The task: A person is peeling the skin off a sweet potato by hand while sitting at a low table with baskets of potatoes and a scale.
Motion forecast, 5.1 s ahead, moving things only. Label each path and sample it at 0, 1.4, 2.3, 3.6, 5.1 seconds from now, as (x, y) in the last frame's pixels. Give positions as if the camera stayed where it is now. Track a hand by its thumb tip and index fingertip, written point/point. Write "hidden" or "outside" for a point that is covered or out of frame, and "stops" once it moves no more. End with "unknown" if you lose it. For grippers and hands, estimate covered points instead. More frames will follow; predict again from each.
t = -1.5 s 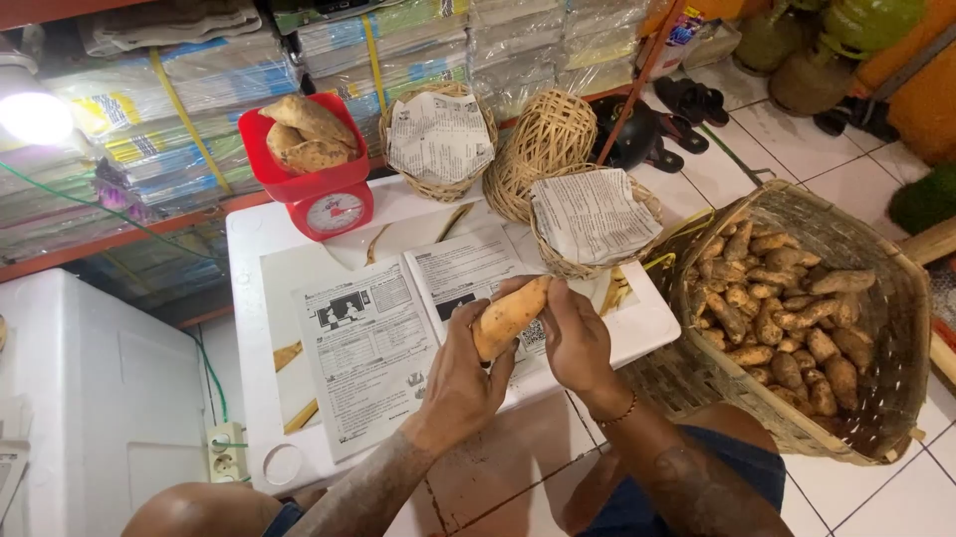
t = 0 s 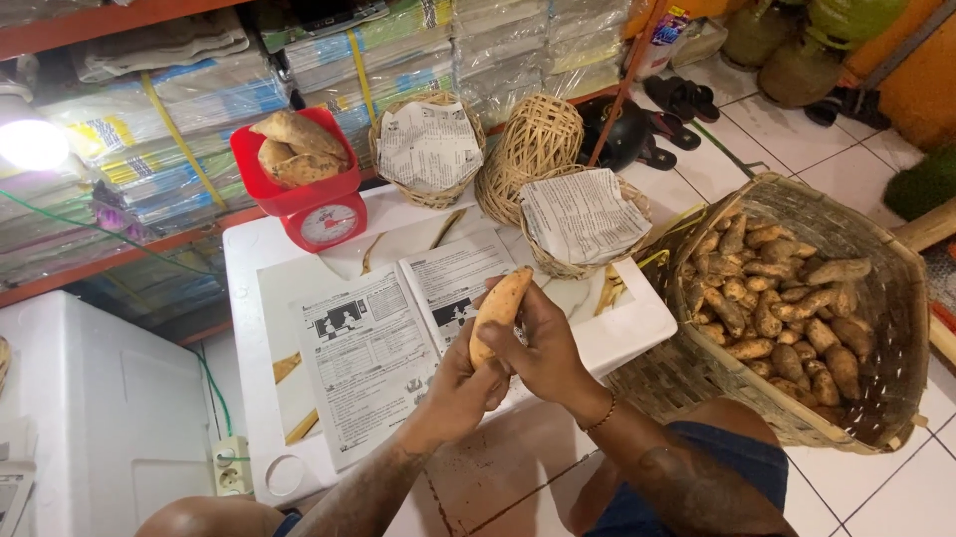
pale orange sweet potato: (499, 313) (449, 306) (512, 350) (518, 346) (502, 333)
left hand: (501, 354)/(512, 314) (461, 316)/(467, 310) (513, 364)/(528, 336) (514, 383)/(529, 327) (458, 329)/(518, 335)
right hand: (485, 324)/(485, 290) (479, 349)/(507, 351) (527, 284)/(498, 297) (551, 291)/(508, 281) (481, 339)/(503, 281)

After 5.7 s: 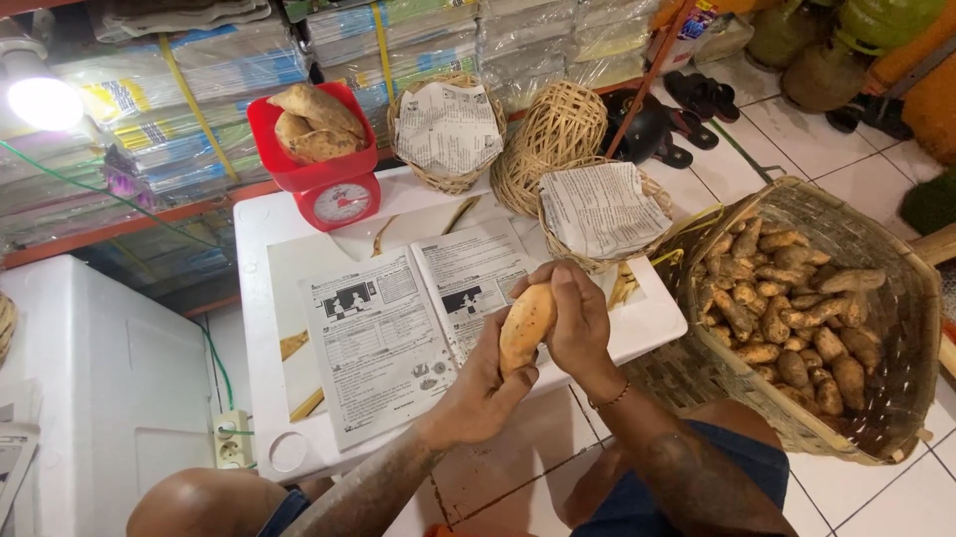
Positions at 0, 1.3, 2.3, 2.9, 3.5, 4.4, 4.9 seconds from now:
left hand: (531, 366)/(533, 322) (537, 370)/(520, 310) (535, 361)/(523, 318) (525, 359)/(518, 320) (528, 360)/(517, 331) (504, 355)/(501, 333) (518, 369)/(519, 362)
right hand: (559, 271)/(536, 285) (558, 282)/(528, 276) (565, 272)/(519, 284) (499, 322)/(513, 280) (540, 288)/(507, 297) (504, 314)/(504, 293) (512, 306)/(508, 274)

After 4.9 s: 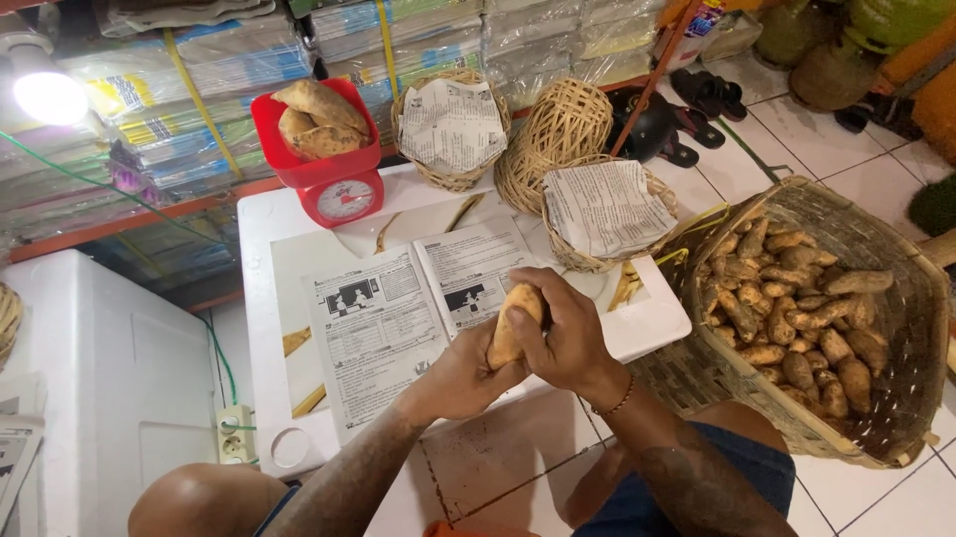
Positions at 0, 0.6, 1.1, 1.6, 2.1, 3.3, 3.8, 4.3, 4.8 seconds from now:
pale orange sweet potato: (514, 322) (518, 332) (516, 322) (516, 319) (521, 319) (516, 312) (520, 322) (514, 303) (520, 320)
left hand: (521, 368)/(522, 361) (538, 367)/(519, 346) (514, 364)/(523, 341) (515, 379)/(529, 336) (525, 383)/(528, 331) (529, 363)/(514, 297) (536, 369)/(527, 302) (518, 345)/(514, 293) (532, 352)/(516, 299)
right hand: (516, 305)/(512, 273) (540, 283)/(505, 303) (536, 289)/(513, 277) (493, 331)/(509, 271) (503, 309)/(512, 287) (508, 294)/(510, 275) (552, 271)/(522, 280) (501, 317)/(520, 251) (551, 268)/(519, 283)

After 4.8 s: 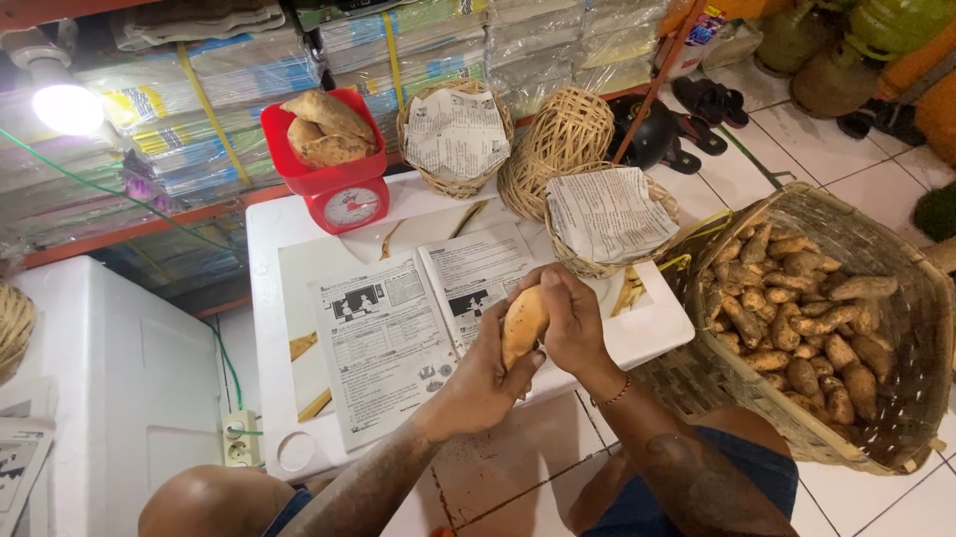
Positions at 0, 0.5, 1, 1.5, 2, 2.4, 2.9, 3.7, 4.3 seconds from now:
pale orange sweet potato: (523, 324) (521, 319) (519, 317) (523, 319) (521, 321) (524, 316) (529, 318) (518, 335) (514, 355)
left hand: (535, 355)/(519, 303) (534, 354)/(518, 300) (517, 346)/(495, 304) (531, 349)/(507, 303) (531, 365)/(523, 312) (527, 354)/(526, 334) (518, 352)/(531, 341) (483, 321)/(526, 368) (490, 323)/(533, 384)
right hand: (554, 273)/(522, 287) (555, 277)/(521, 276) (516, 307)/(518, 285) (573, 260)/(523, 279) (516, 307)/(518, 286) (502, 325)/(511, 270) (515, 307)/(514, 295) (515, 319)/(508, 298) (544, 291)/(515, 314)

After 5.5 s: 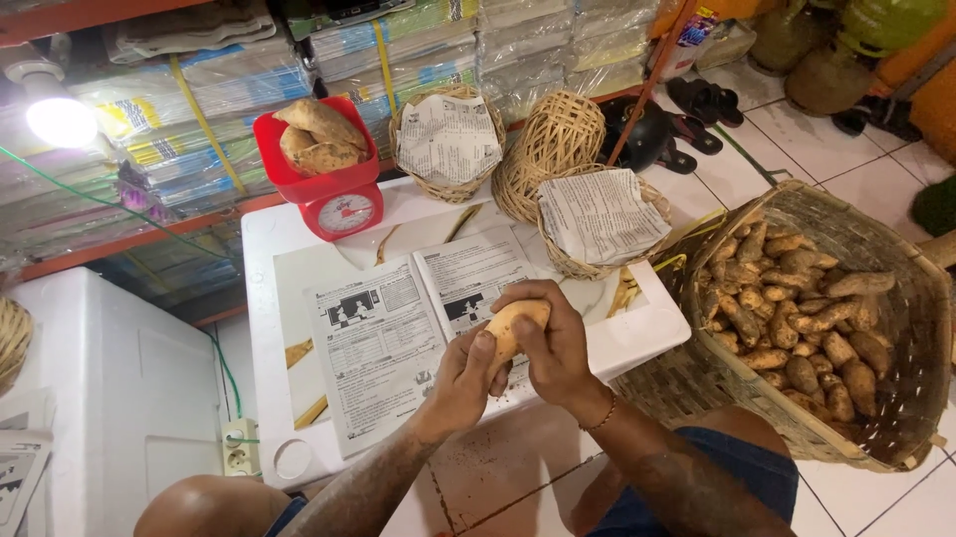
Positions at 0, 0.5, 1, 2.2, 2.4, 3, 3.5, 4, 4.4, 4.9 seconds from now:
pale orange sweet potato: (512, 327) (499, 303) (485, 303) (513, 312) (512, 327) (510, 312) (499, 331) (505, 343) (500, 330) (491, 313)
left hand: (484, 331)/(513, 359) (481, 317)/(475, 300) (471, 313)/(503, 301) (511, 351)/(509, 304) (520, 361)/(512, 315) (499, 332)/(507, 330) (469, 308)/(516, 353) (479, 315)/(529, 363) (468, 311)/(516, 346) (462, 306)/(498, 345)
right hand: (522, 309)/(511, 296) (527, 291)/(515, 270) (506, 313)/(516, 264) (479, 338)/(515, 251) (520, 286)/(511, 277) (499, 318)/(529, 248) (508, 310)/(521, 271) (509, 293)/(512, 316) (483, 360)/(485, 326) (490, 340)/(481, 279)

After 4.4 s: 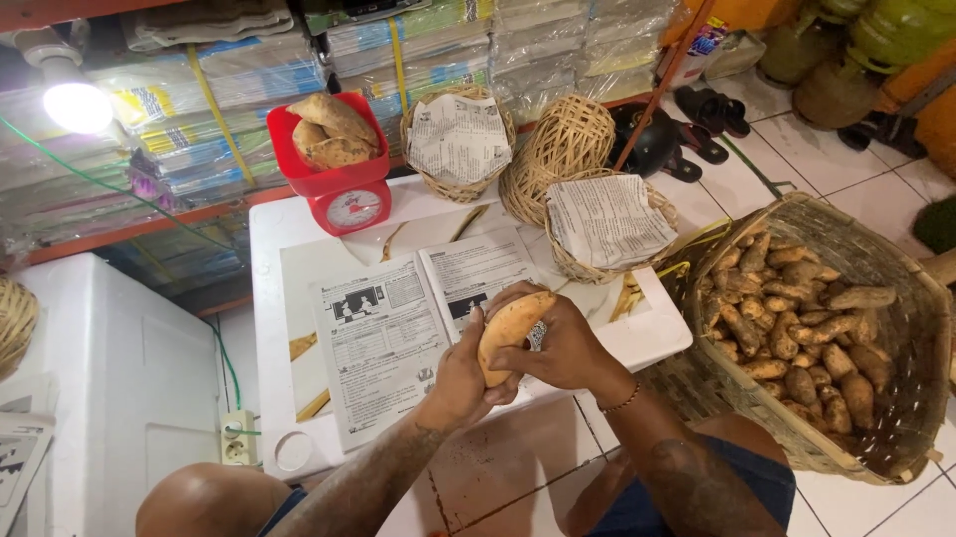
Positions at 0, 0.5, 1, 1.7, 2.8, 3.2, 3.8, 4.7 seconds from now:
pale orange sweet potato: (508, 330) (500, 313) (507, 337) (501, 306) (276, 117) (277, 123) stops
left hand: (476, 310)/(522, 346) (470, 304)/(504, 344) (489, 327)/(507, 390) (460, 311)/(489, 320) (281, 90)/(281, 148) (278, 98)/(262, 117) (271, 113)/(250, 126) (244, 104)/(234, 121)
right hand: (491, 358)/(494, 325) (499, 339)/(492, 278) (526, 313)/(505, 305) (525, 296)/(522, 263) (542, 324)/(534, 292) (549, 327)/(542, 295) (546, 335)/(539, 303) (559, 333)/(551, 297)

